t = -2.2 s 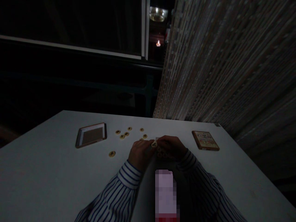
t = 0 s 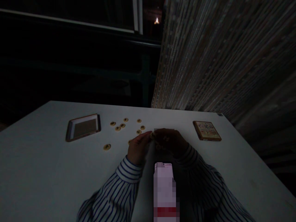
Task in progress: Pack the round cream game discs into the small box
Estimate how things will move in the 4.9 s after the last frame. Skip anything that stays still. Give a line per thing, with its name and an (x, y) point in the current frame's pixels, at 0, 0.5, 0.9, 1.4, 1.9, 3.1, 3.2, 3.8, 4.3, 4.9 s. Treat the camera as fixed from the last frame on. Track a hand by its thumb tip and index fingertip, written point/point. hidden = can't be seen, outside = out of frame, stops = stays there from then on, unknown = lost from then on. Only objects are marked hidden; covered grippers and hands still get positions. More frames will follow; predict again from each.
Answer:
left hand: (150, 136)/(151, 132) (149, 135)/(151, 133) (151, 136)/(152, 133) (153, 139)/(154, 138) (155, 142)/(154, 140) stops
right hand: (155, 137)/(152, 136) (154, 139)/(152, 136) (154, 140)/(153, 135) (163, 137)/(161, 130) (173, 140)/(171, 136) (170, 141)/(170, 141) stops

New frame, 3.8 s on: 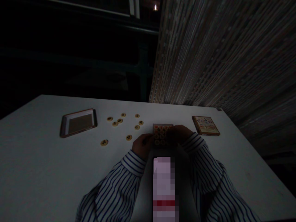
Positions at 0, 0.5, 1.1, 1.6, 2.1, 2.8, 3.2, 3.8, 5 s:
right hand: (169, 136)/(169, 137) (169, 137)/(170, 137) (169, 136)/(170, 137) (168, 136)/(166, 132) (161, 141)/(161, 138) (162, 141)/(162, 137) (163, 139)/(163, 136) (170, 138)/(169, 136) (178, 133)/(173, 129)

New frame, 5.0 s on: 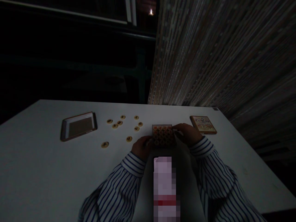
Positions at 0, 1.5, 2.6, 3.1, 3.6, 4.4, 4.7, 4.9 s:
left hand: (152, 141)/(152, 137) (153, 147)/(155, 138) (154, 146)/(156, 139) (139, 145)/(140, 138) (112, 131)/(112, 127) (115, 129)/(114, 127) stops
right hand: (176, 133)/(172, 129) (174, 146)/(172, 138) (177, 146)/(177, 135) (169, 140)/(167, 133) (144, 134)/(142, 128) (127, 132)/(122, 128) (126, 134)/(122, 129) (125, 135)/(122, 130)

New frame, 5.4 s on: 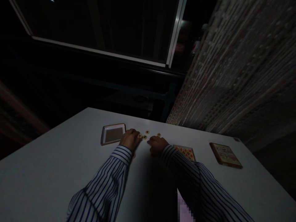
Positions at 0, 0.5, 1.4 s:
round cream game disc: (140, 136) (144, 136) (160, 147)
left hand: (141, 138)/(141, 135) (145, 138)/(144, 133) (160, 151)/(160, 144)
right hand: (151, 149)/(148, 145) (159, 148)/(152, 142) (183, 154)/(177, 147)

